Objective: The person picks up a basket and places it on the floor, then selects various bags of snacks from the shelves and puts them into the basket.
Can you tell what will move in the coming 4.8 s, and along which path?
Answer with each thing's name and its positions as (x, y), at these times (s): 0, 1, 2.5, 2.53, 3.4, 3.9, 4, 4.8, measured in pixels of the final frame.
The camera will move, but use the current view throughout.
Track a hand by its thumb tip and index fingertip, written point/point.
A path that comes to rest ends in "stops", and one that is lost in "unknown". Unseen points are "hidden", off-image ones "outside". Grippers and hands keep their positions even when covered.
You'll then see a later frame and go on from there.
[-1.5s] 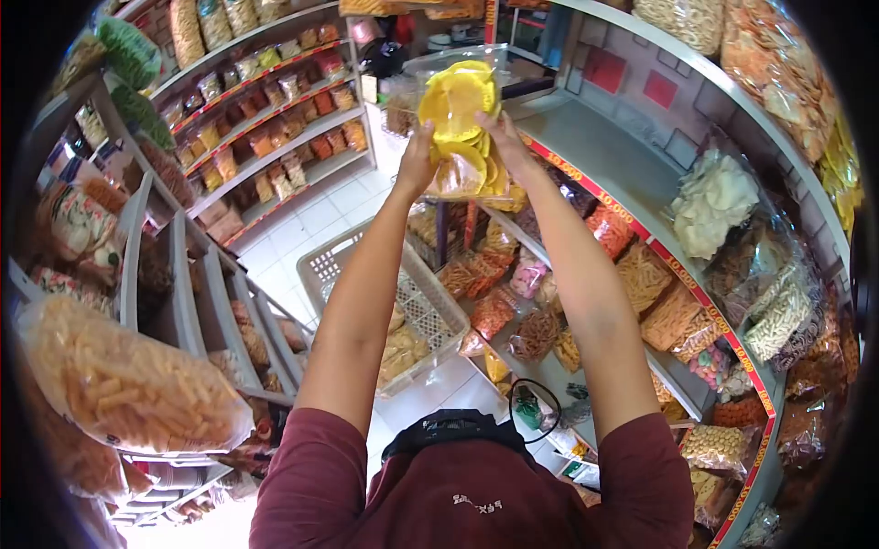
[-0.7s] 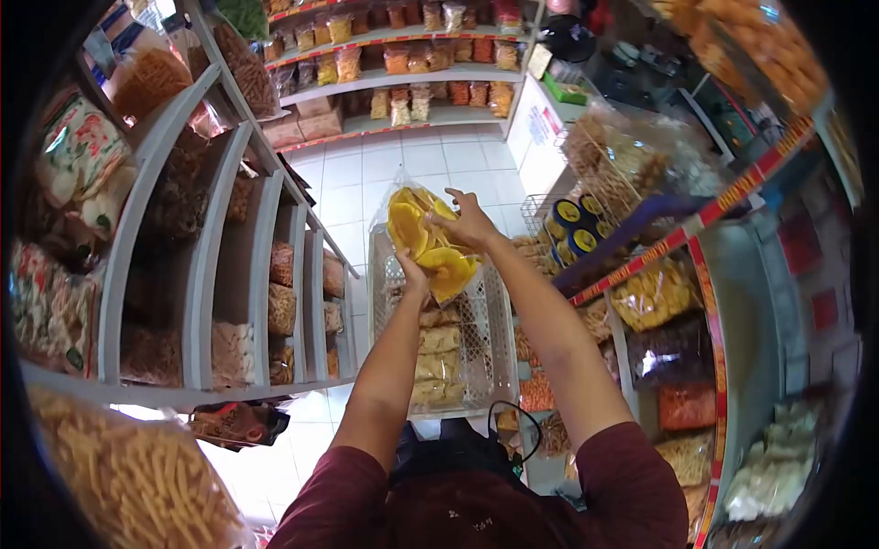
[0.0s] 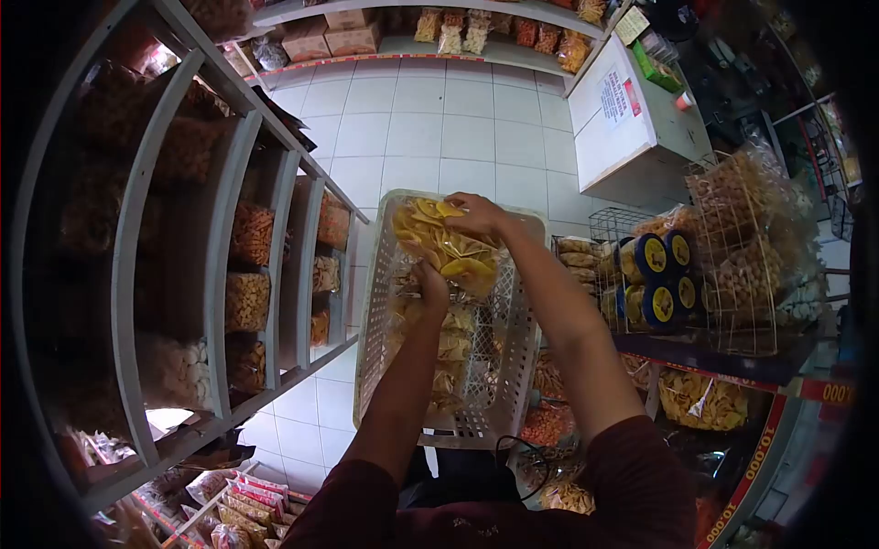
bag of yellow round chips: (445, 244) (425, 244) (443, 245) stops
bag of white crackers: outside outside outside outside outside hidden hidden (546, 439)
left hand: (420, 258)/(429, 254) (426, 257)/(402, 260) unknown
right hand: (444, 224)/(446, 201) (449, 246)/(442, 236) unknown

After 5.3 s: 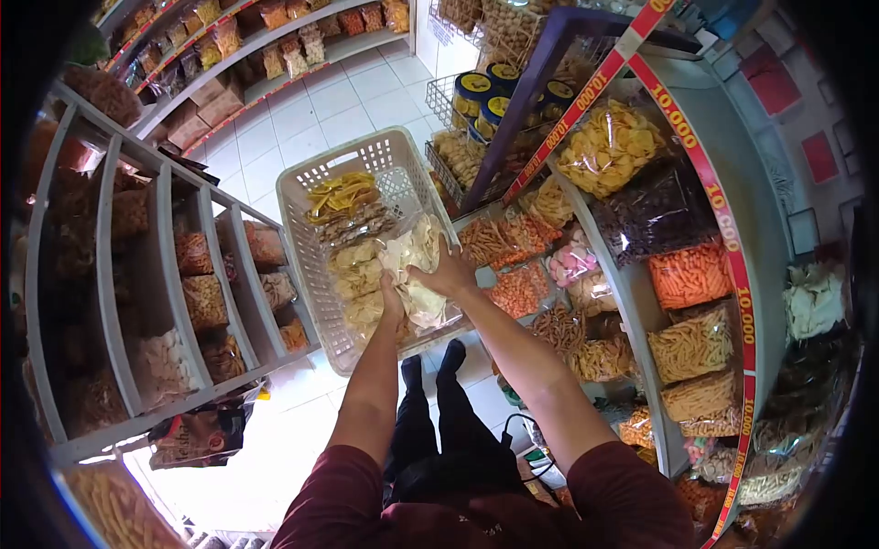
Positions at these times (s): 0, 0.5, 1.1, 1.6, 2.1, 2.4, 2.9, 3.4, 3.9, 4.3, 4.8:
bag of white crackers: (418, 272) (423, 276) (424, 278) (436, 281) stops
bag of white crackers: (813, 299) (813, 299) (813, 299) (813, 299) (813, 299) (816, 297) (799, 273) (790, 276) (795, 233) (775, 160) (613, 52)
left hand: (385, 268)/(406, 261) (399, 280)/(398, 290) (398, 264)/(396, 272) (553, 149)/(541, 153) (833, 262)/(824, 252) (821, 300)/(820, 280) (829, 295)/(813, 261) (823, 284)/(814, 274) (842, 248)/(830, 241) unknown
right hand: (410, 274)/(446, 233) (415, 282)/(445, 253) (427, 280)/(455, 261) (608, 204)/(648, 179) (837, 318)/(842, 331) (828, 336)/(824, 351) (833, 325)/(820, 321) (832, 323)/(821, 309) (837, 278)/(833, 268) (842, 224)/(820, 203) (775, 89)/(730, 64)

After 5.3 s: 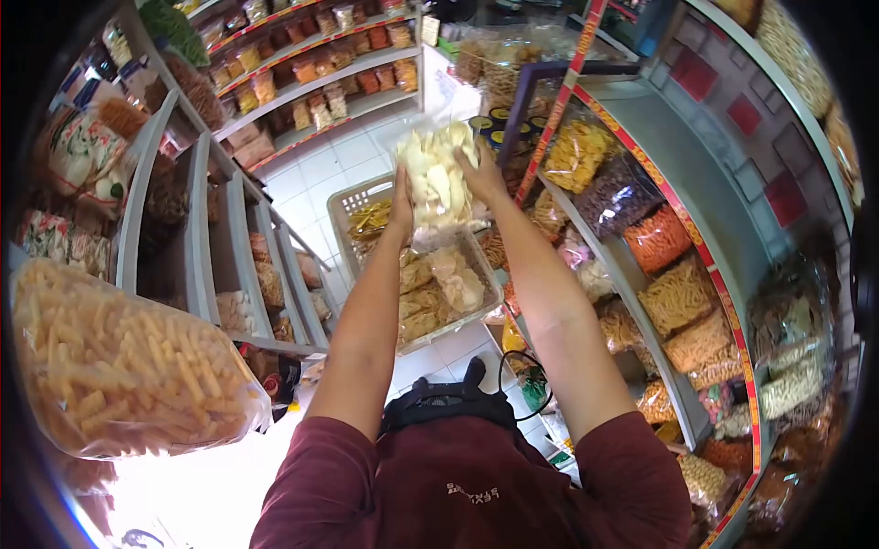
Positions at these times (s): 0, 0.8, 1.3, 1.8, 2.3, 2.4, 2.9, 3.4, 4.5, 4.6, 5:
bag of white crackers: (439, 176) (412, 309) stops
bag of brown crackers: (786, 313) (786, 313) (786, 313) (786, 313) (786, 313) (786, 313) (786, 313) (787, 321) (772, 255) (770, 243) (716, 172)
left hand: (399, 167)/(411, 163) (385, 291)/(398, 304) (382, 290)/(372, 293) (395, 263)/(373, 258) (565, 145)/(551, 117) (626, 140)/(618, 107) (796, 260)/(802, 226) (800, 310)/(796, 275) (788, 246)/(771, 226) (790, 239)/(772, 219) (731, 167)/(704, 146)
right hand: (456, 149)/(479, 142) (418, 280)/(430, 268) (421, 284)/(431, 269) (434, 269)/(449, 248) (623, 182)/(647, 164) (690, 190)/(715, 179) (812, 335)/(829, 350) (800, 354)/(810, 364) (798, 282)/(798, 282) (796, 273)/(794, 267) (747, 204)/(752, 197)

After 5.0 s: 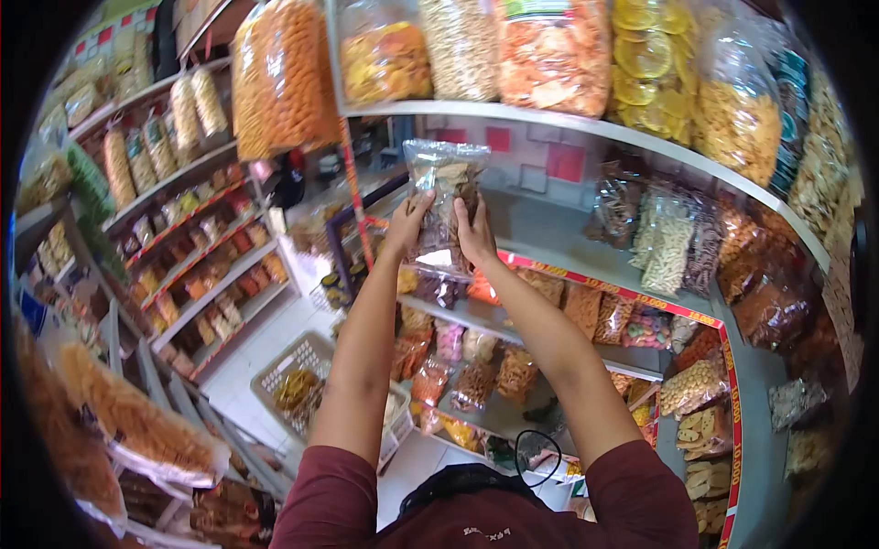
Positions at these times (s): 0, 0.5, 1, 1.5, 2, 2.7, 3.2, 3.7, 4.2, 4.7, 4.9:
bag of brown crackers: (444, 203) (333, 311) (335, 396) (341, 402) (343, 406) (350, 399) (362, 414) stops
left hand: (429, 195)/(426, 196) (316, 302)/(320, 306) (311, 388)/(324, 389) (331, 396)/(332, 410) (330, 407)/(325, 420) (339, 407)/(320, 410) (330, 346)/(309, 342) (369, 289)/(346, 279) (499, 241)/(473, 224) (605, 236)/(583, 217) (617, 241)/(594, 222)
right hand: (458, 202)/(483, 193) (339, 300)/(362, 286) (330, 372)/(344, 370) (352, 384)/(356, 387) (358, 402)/(366, 399) (374, 384)/(380, 371) (365, 347)/(372, 334) (383, 307)/(394, 289) (504, 261)/(512, 247) (624, 252)/(635, 243) (631, 252)/(643, 241)

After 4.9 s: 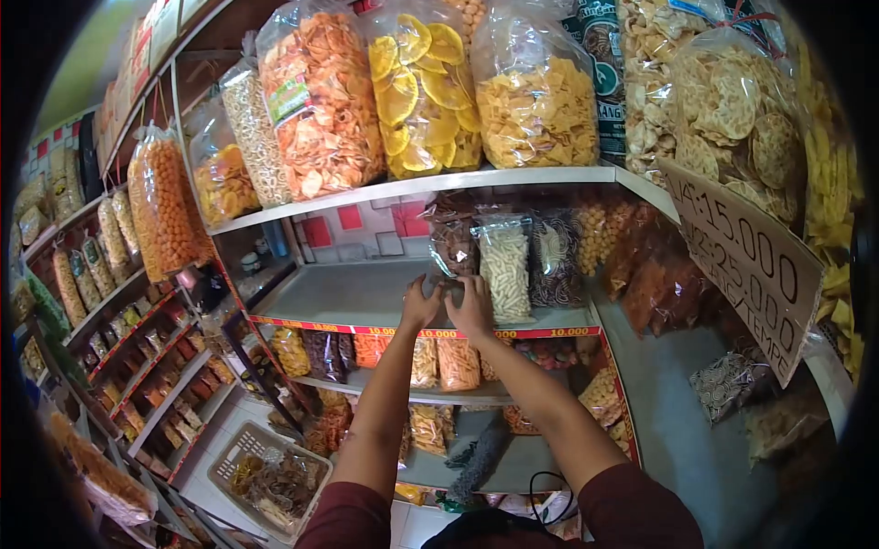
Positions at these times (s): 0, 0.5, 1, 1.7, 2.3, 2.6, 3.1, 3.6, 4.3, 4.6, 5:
bag of brown crackers: (453, 250) (453, 248) (452, 253) (413, 288) (382, 311) (371, 313) (352, 316) (297, 335) (258, 447) (273, 467) (272, 466)
left hand: (441, 286)/(420, 275) (442, 266)/(420, 259) (437, 264)/(417, 261) (395, 276)/(379, 287) (367, 290)/(350, 302) (361, 298)/(344, 308) (346, 304)/(323, 309) (295, 329)/(277, 334) (251, 447)/(241, 450) (273, 468)/(259, 468) (280, 477)/(270, 472)
right hand: (450, 294)/(462, 278) (453, 273)/(469, 258) (440, 274)/(470, 264) (407, 284)/(422, 286) (382, 301)/(388, 309) (377, 312)/(386, 308) (367, 316)/(373, 298) (315, 341)/(321, 313) (269, 448)/(269, 433) (286, 465)/(280, 452) (291, 473)/(285, 462)

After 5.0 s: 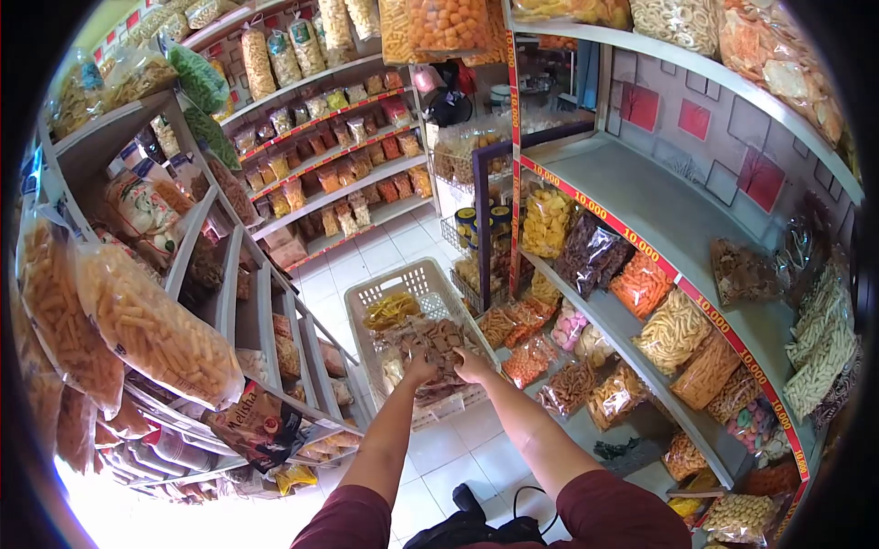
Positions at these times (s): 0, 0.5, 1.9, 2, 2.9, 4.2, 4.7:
bag of brown crackers: (437, 349) (439, 369) stops
bag of brown crackers: (743, 273) (743, 273) (732, 269) (732, 270) (687, 228) (406, 329) (392, 362)
left hand: (437, 362)/(427, 346) (457, 318)/(437, 297) (741, 267)/(701, 233) (736, 264)/(697, 232) (690, 245)/(672, 249) (392, 350)/(393, 348) (375, 386)/(372, 389)
right hand: (453, 365)/(453, 345) (462, 329)/(471, 309) (768, 283)/(783, 291) (767, 283)/(784, 292) (719, 240)/(726, 230) (411, 350)/(429, 321) (388, 387)/(401, 361)

